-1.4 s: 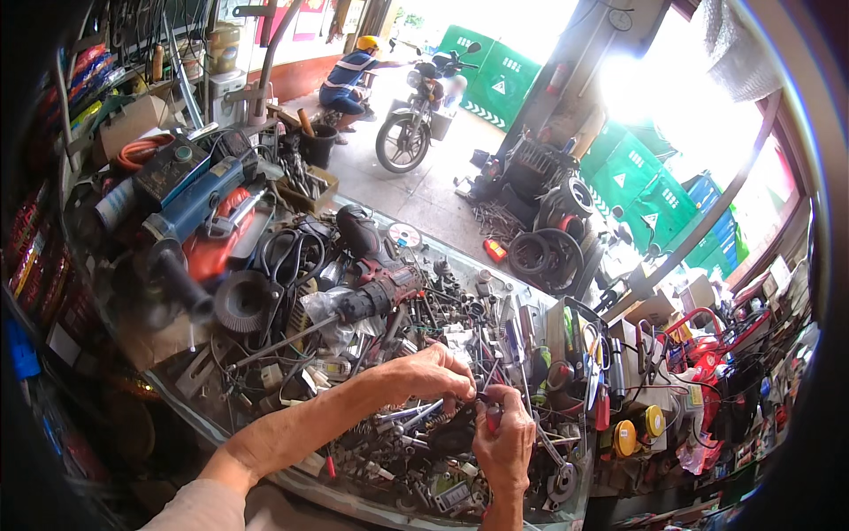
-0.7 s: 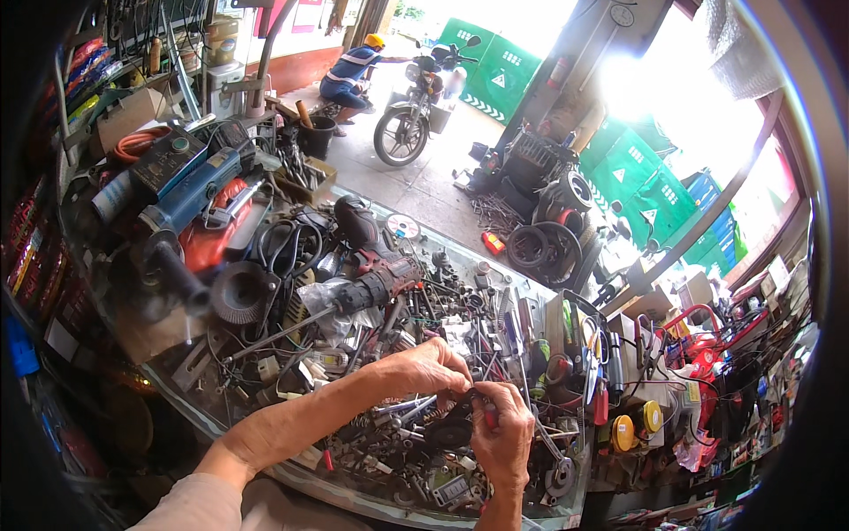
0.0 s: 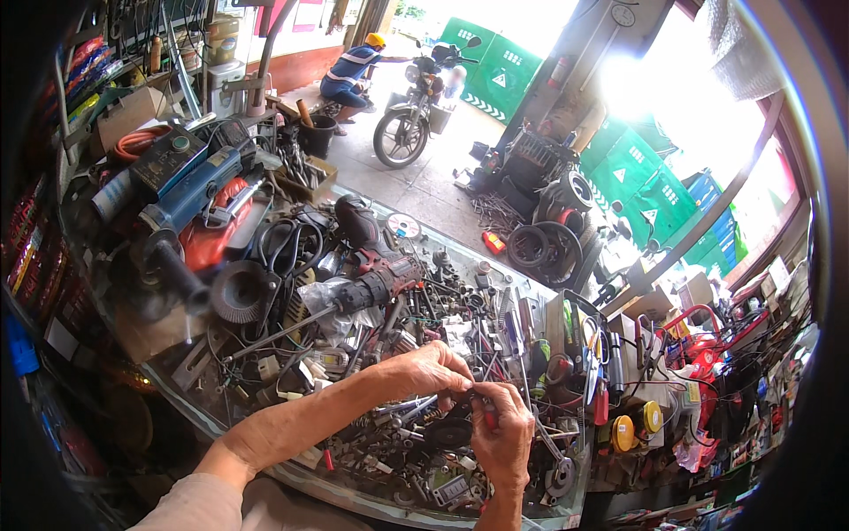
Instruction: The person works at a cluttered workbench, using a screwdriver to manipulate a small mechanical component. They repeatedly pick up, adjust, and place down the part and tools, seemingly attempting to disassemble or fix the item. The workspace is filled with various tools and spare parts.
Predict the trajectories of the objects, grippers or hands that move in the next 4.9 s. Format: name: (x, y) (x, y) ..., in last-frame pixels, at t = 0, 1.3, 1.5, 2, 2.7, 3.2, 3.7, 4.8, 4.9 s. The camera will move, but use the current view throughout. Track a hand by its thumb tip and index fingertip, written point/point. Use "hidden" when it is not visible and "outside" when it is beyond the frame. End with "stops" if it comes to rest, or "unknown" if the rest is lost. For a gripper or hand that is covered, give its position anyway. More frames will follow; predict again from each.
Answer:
red-handled screwdriver: (490, 414) (481, 419) stops
right hand: (477, 403)/(479, 389) (464, 406)/(473, 395) (464, 404)/(474, 395) (464, 404)/(474, 397) (461, 405)/(470, 401) (459, 403)/(470, 399) (459, 403)/(469, 402) (467, 404)/(477, 401) (466, 406)/(476, 402)

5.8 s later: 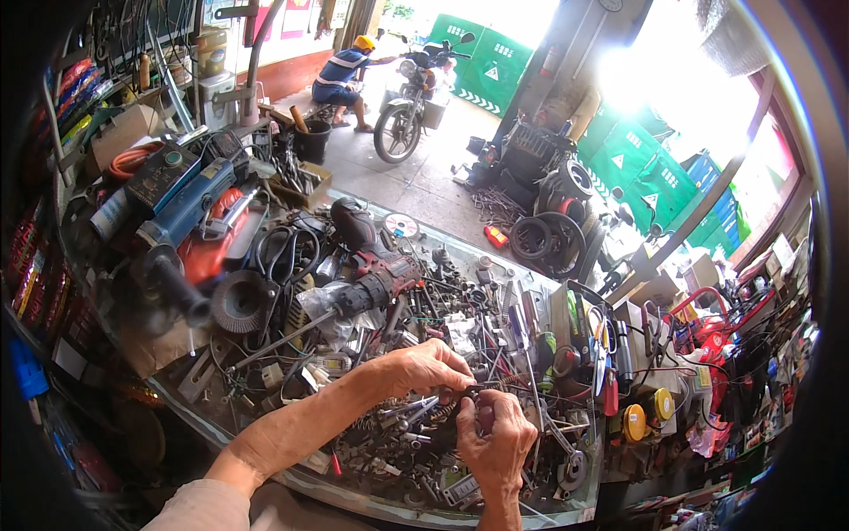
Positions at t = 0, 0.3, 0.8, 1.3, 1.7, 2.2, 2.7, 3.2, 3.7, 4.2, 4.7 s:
left hand: (474, 386)/(474, 389) (475, 383)/(472, 388) (473, 386)/(473, 388) (477, 385)/(478, 391) (474, 385)/(475, 390) (477, 386)/(475, 391) (473, 385)/(473, 391) (478, 386)/(477, 393) (477, 372)/(480, 383) (467, 392)/(484, 376) (468, 404)/(484, 398)
right hand: (472, 402)/(483, 399) (472, 405)/(482, 401) (470, 404)/(483, 398) (472, 403)/(483, 399) (469, 402)/(483, 397) (466, 404)/(478, 403) (469, 401)/(478, 400) (448, 406)/(484, 391) (465, 401)/(488, 394) (460, 408)/(481, 399) (470, 410)/(485, 396)

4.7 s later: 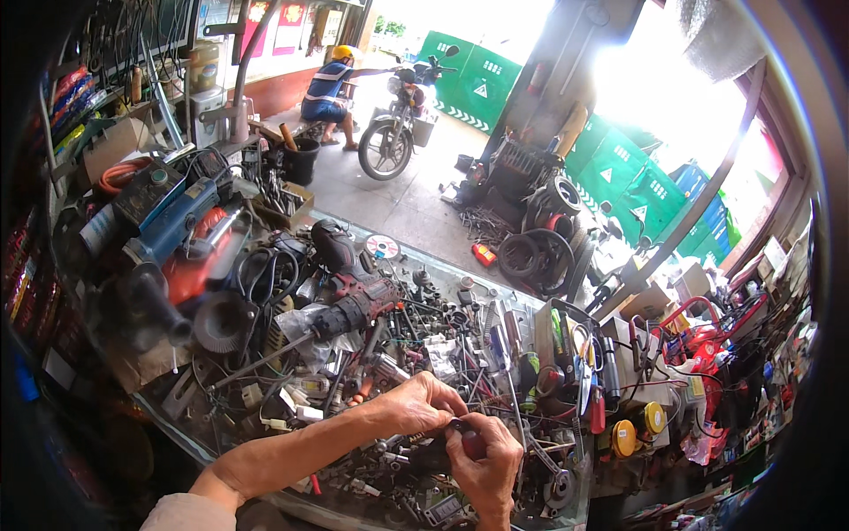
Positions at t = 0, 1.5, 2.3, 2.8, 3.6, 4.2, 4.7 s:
left hand: (449, 426)/(466, 419) (454, 422)/(460, 414) (454, 415)/(466, 409) (459, 411)/(465, 410) (456, 419)/(465, 415) (460, 417)/(471, 416) (460, 427)/(471, 423)

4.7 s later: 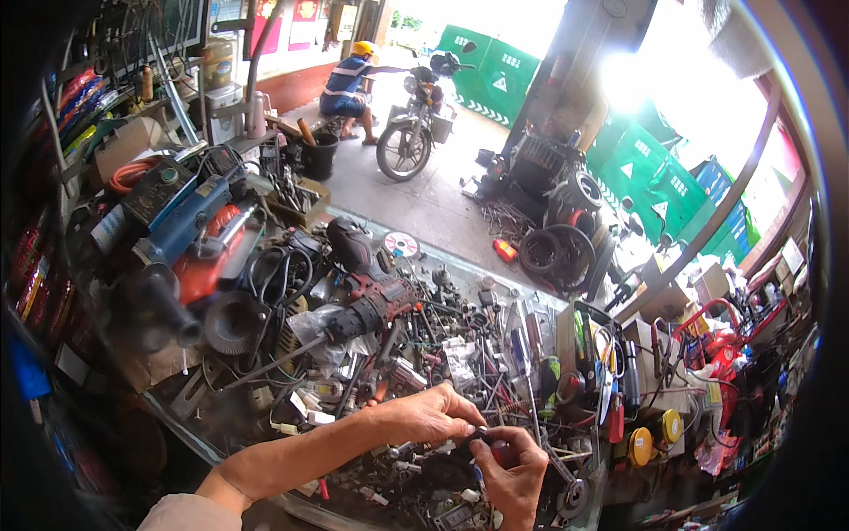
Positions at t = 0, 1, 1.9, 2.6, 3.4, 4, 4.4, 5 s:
red-handled screwdriver: (501, 453) (503, 455) (481, 442) (484, 437) hidden hidden (500, 427) (509, 438)
small black mechanical component: (479, 435) (478, 436) (460, 424) (462, 420) hidden hidden (487, 410) (495, 420)
left hand: (476, 435)/(488, 431) (476, 433)/(485, 435) (454, 420)/(459, 419) (457, 435)/(468, 419) (450, 412)/(460, 395) (450, 404)/(459, 385) (479, 419)/(491, 405) (487, 428)/(494, 412)

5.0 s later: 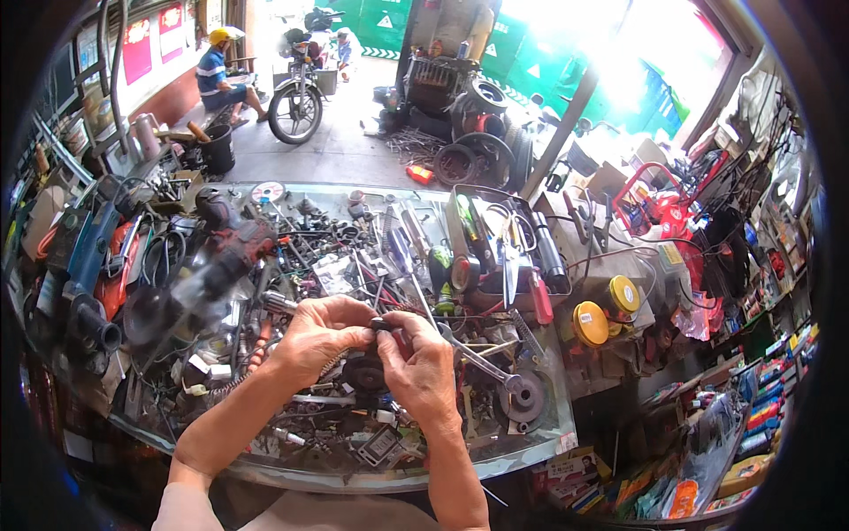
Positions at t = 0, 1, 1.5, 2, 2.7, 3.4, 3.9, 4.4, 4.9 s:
red-handled screwdriver: (401, 341) (436, 413) (470, 476) (420, 493) (358, 409) (387, 407) (415, 420) (418, 407) (427, 414)
small black mechanical component: (378, 325) (363, 330) (351, 319) (355, 320) (351, 322) (351, 324) (352, 322) (329, 325) hidden
left hand: (370, 335)/(375, 317) (361, 343)/(368, 320) (346, 330)/(351, 316) (347, 332)/(350, 314) (351, 332)/(355, 316) (350, 336)/(353, 317) (350, 336)/(350, 315) (334, 338)/(332, 318) (317, 347)/(315, 324)
right hand: (383, 332)/(389, 315) (374, 340)/(374, 318) (552, 492)/(581, 469) outside (465, 490)/(477, 454) (470, 472)/(504, 405) (430, 482)/(470, 451) (461, 447)/(493, 421) (457, 442)/(476, 420)

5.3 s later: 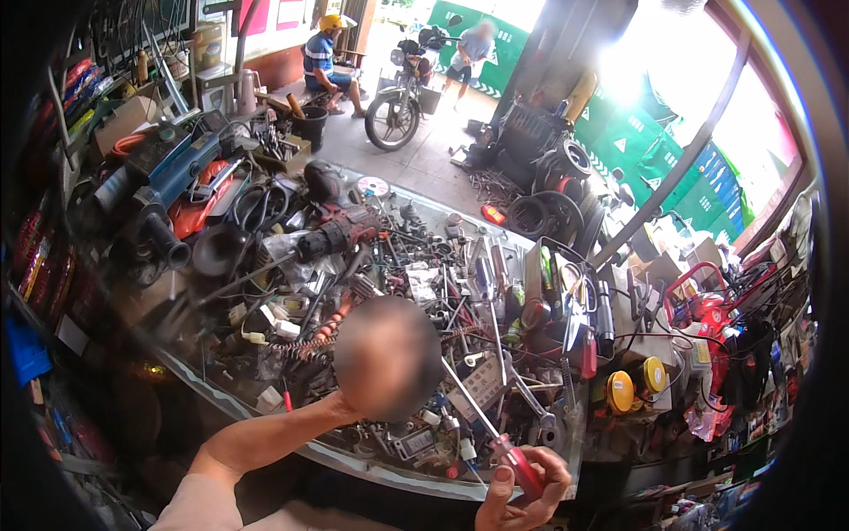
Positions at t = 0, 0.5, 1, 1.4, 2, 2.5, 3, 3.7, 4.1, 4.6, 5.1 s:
red-handled screwdriver: (491, 429) (503, 428) (494, 370) (478, 378) stops
left hand: (413, 341)/(418, 323) (421, 344)/(426, 327) (394, 317)/(398, 298) (386, 315)/(394, 292) (390, 320)/(392, 297) stops
right hand: (509, 463)/(534, 449) (533, 454)/(560, 441) (527, 401)/(558, 386) (519, 415)/(533, 402) (510, 413)/(534, 395) (514, 402)/(542, 384) (512, 403)/(546, 383) (521, 403)/(546, 380) (515, 403)/(546, 381) (520, 402)/(546, 378) (521, 409)/(545, 383)

